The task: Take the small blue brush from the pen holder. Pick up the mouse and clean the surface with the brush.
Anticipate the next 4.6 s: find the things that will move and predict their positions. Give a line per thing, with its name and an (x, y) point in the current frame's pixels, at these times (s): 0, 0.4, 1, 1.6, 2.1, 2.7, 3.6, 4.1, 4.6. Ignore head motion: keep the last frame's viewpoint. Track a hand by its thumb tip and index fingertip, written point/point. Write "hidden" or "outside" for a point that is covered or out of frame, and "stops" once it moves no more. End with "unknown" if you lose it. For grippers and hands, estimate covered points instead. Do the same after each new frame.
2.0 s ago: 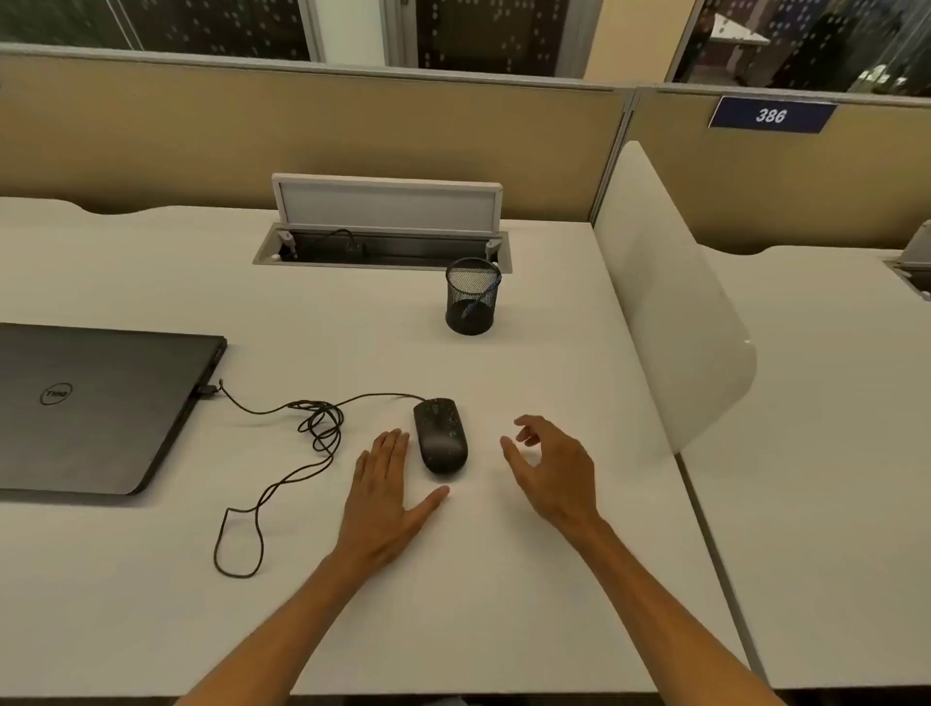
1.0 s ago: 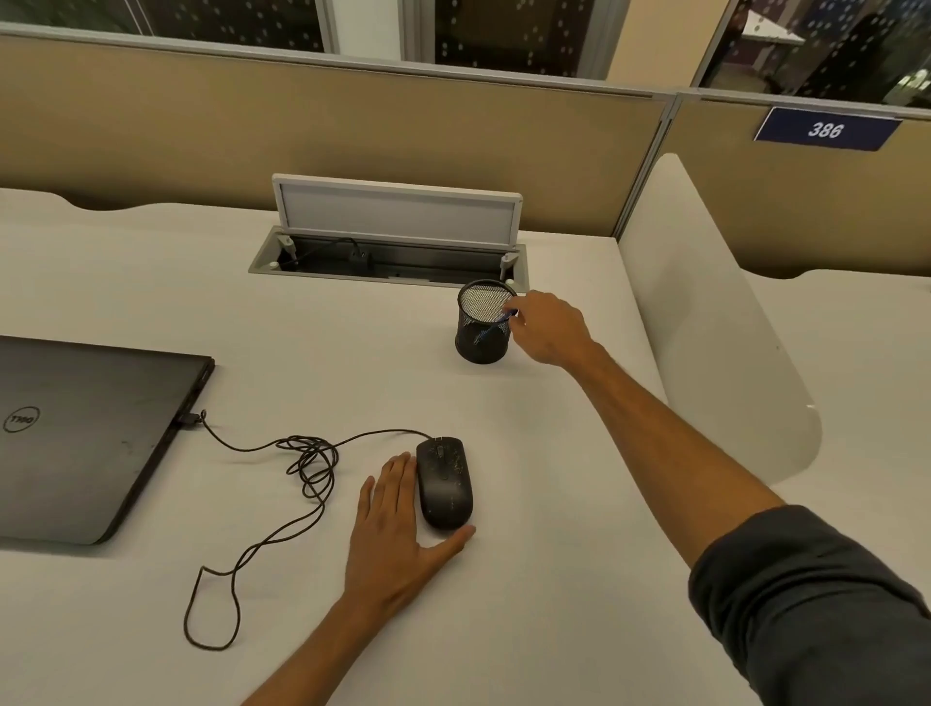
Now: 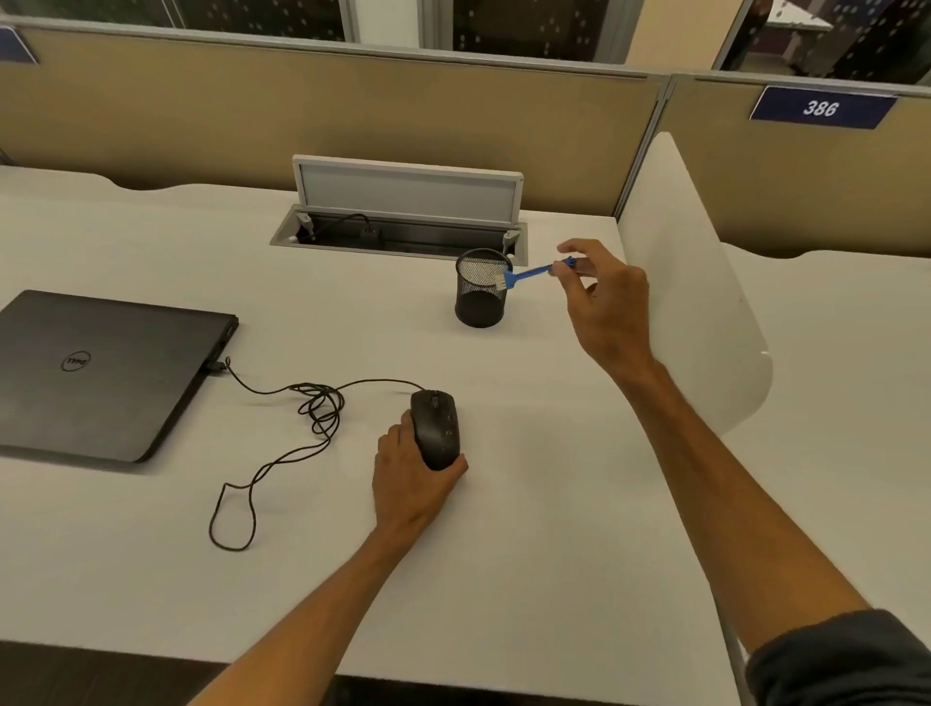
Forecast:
small blue brush: (535, 271) (542, 359) (497, 512) (436, 672) outside outside outside outside outside
black wired mouse: (435, 428) (434, 460) (382, 541) (357, 620) (366, 682) outside outside outside outside
left hand: (465, 459)/(419, 415) (471, 503)/(420, 439) (419, 609)/(365, 509) outside/(336, 580) outside/(346, 635) outside outside outside outside
right hand: (558, 260)/(565, 244) (565, 355)/(571, 348) (550, 483)/(542, 475) (482, 671)/(478, 625) outside outside outside outside outside

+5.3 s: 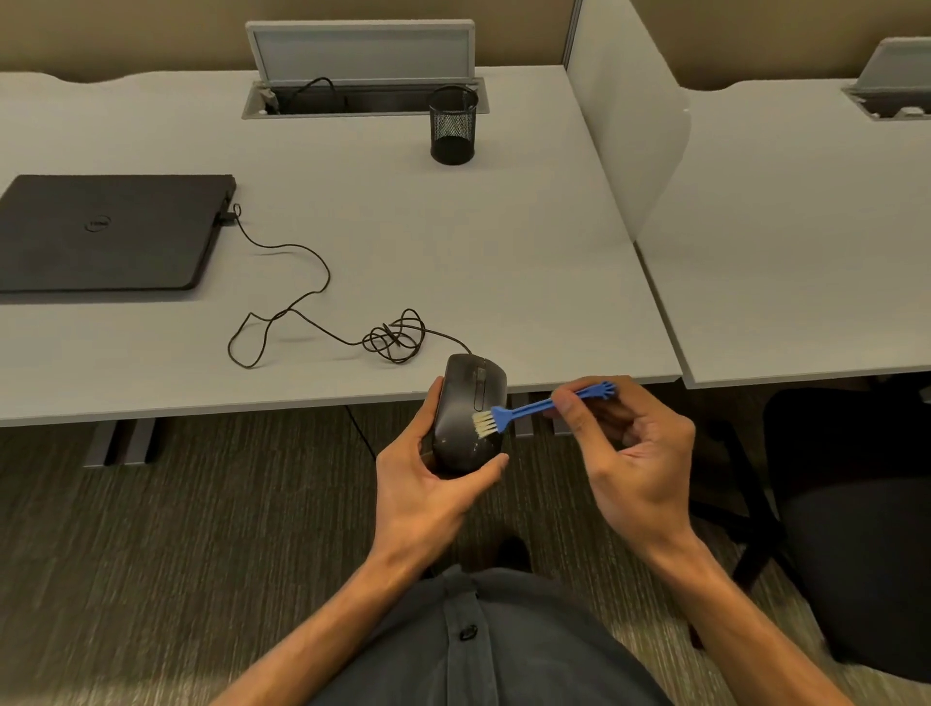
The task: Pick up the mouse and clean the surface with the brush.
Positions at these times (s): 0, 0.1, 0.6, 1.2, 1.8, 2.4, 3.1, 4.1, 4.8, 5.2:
small blue brush: (541, 406) (568, 400) (564, 424) (578, 416) (517, 374) (520, 369) (546, 383) (561, 433) (575, 386) (564, 377)
black wired mouse: (470, 413) (469, 416) (470, 413) (469, 415) (471, 437) (471, 452) (469, 444) (467, 432) (472, 438) (476, 440)
left hand: (500, 465)/(445, 380) (499, 467)/(444, 380) (503, 465)/(444, 377) (503, 468)/(446, 380) (504, 490)/(451, 395) (504, 508)/(447, 407) (499, 502)/(444, 404) (495, 492)/(451, 396) (497, 500)/(455, 401) (499, 501)/(454, 399)
right hand: (563, 399)/(564, 383) (589, 397)/(589, 377) (585, 423)/(586, 406) (597, 418)/(597, 402) (522, 375)/(529, 352) (532, 356)/(533, 344) (565, 374)/(564, 360) (578, 436)/(582, 418) (592, 381)/(593, 365) (577, 372)/(581, 355)

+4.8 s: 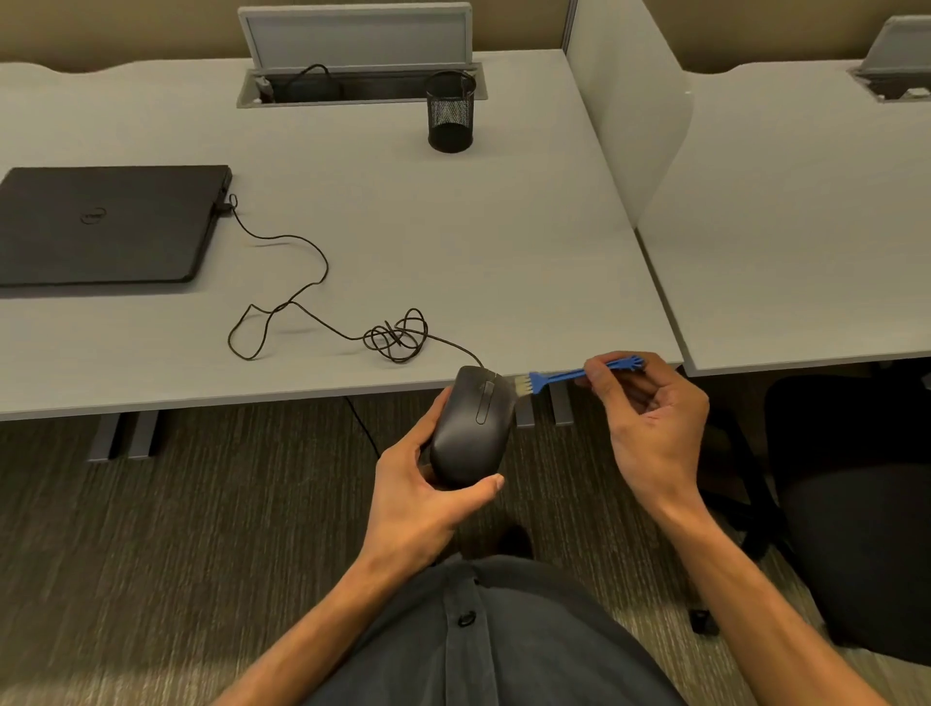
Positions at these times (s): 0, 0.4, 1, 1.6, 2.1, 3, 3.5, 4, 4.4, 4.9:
small blue brush: (576, 374) (565, 365) (563, 365) (572, 363) (568, 350) (560, 410) (513, 458) (587, 387) (550, 371) (562, 346)
right hand: (592, 369)/(594, 353) (577, 359)/(582, 342) (574, 358)/(579, 341) (586, 353)/(589, 339) (579, 343)/(583, 327) (578, 412)/(581, 396) (534, 461)/(531, 442) (603, 389)/(609, 373) (567, 365)/(567, 348) (576, 340)/(578, 324)

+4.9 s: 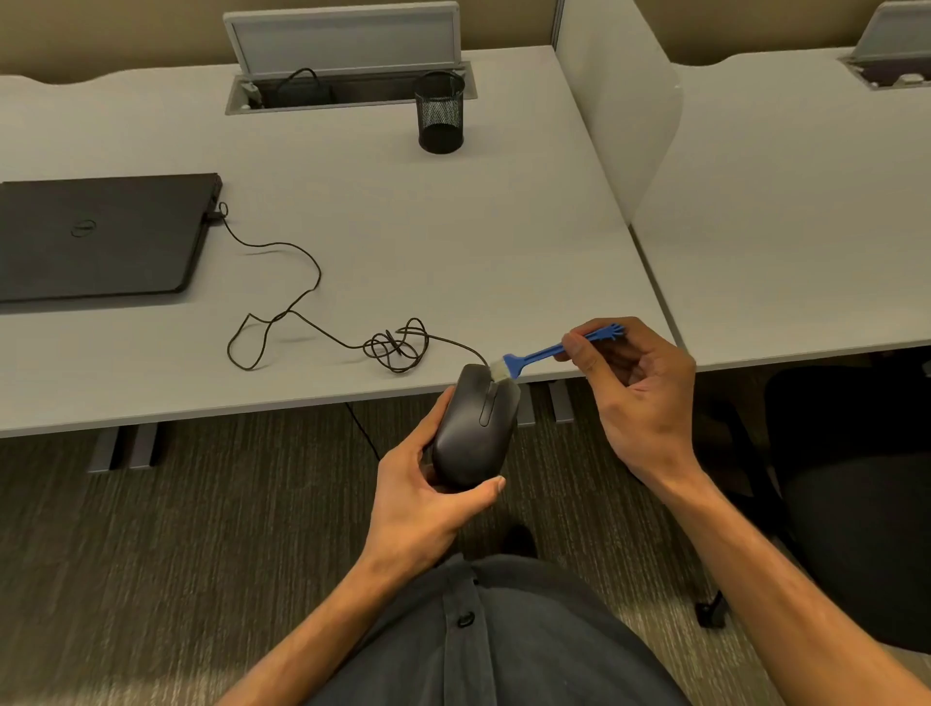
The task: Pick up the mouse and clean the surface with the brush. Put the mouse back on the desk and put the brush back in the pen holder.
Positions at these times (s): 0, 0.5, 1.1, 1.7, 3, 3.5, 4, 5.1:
small blue brush: (556, 349) (563, 348) (560, 347) (561, 338) (566, 385) (580, 290) (560, 222) (558, 126)
black wired mouse: (476, 426) (476, 426) (478, 423) (472, 411) (463, 382) (454, 309) (429, 246) (446, 204)
left hand: (500, 488)/(457, 387) (500, 489)/(456, 388) (502, 487)/(457, 384) (498, 472)/(453, 376) (501, 433)/(446, 353) (490, 349)/(434, 284) (461, 274)/(409, 226) (470, 222)/(424, 194)
right hand: (569, 343)/(571, 326) (578, 341)/(580, 325) (572, 340)/(574, 324) (575, 332)/(578, 317) (592, 377)/(588, 359) (604, 282)/(602, 265) (585, 206)/(592, 190) (573, 110)/(583, 104)

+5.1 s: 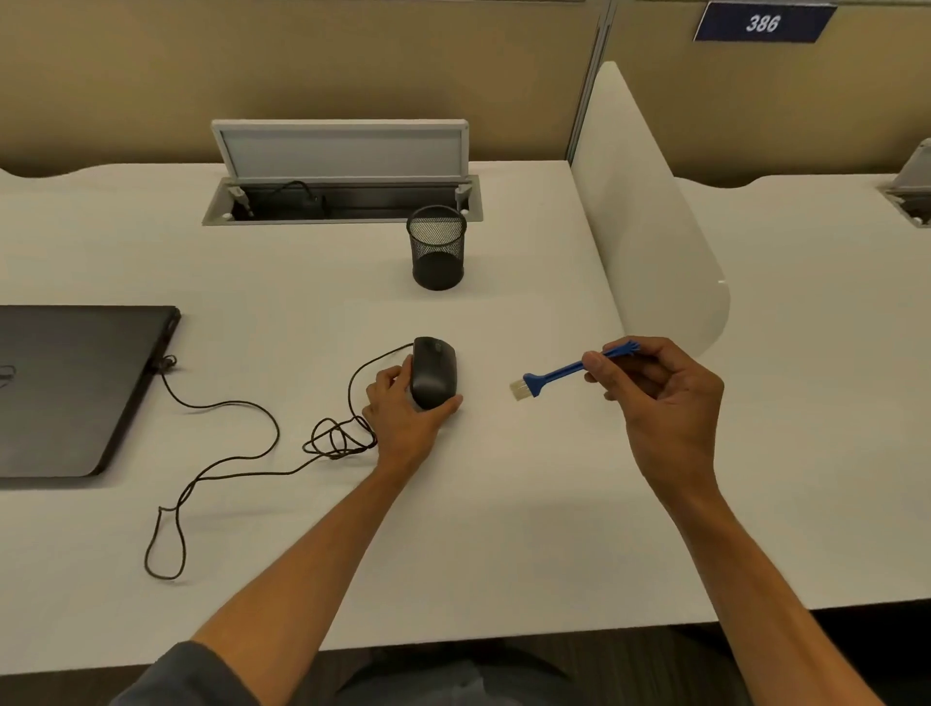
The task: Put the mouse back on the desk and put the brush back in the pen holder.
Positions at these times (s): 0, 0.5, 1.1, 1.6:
small blue brush: (573, 368) (540, 344) (490, 256) (455, 197)
left hand: (461, 396)/(409, 354) (452, 396)/(410, 367) (416, 387)/(392, 356) (440, 397)/(396, 348)
right hand: (594, 355)/(608, 344) (561, 330)/(574, 322) (496, 247)/(509, 238) (458, 179)/(473, 174)

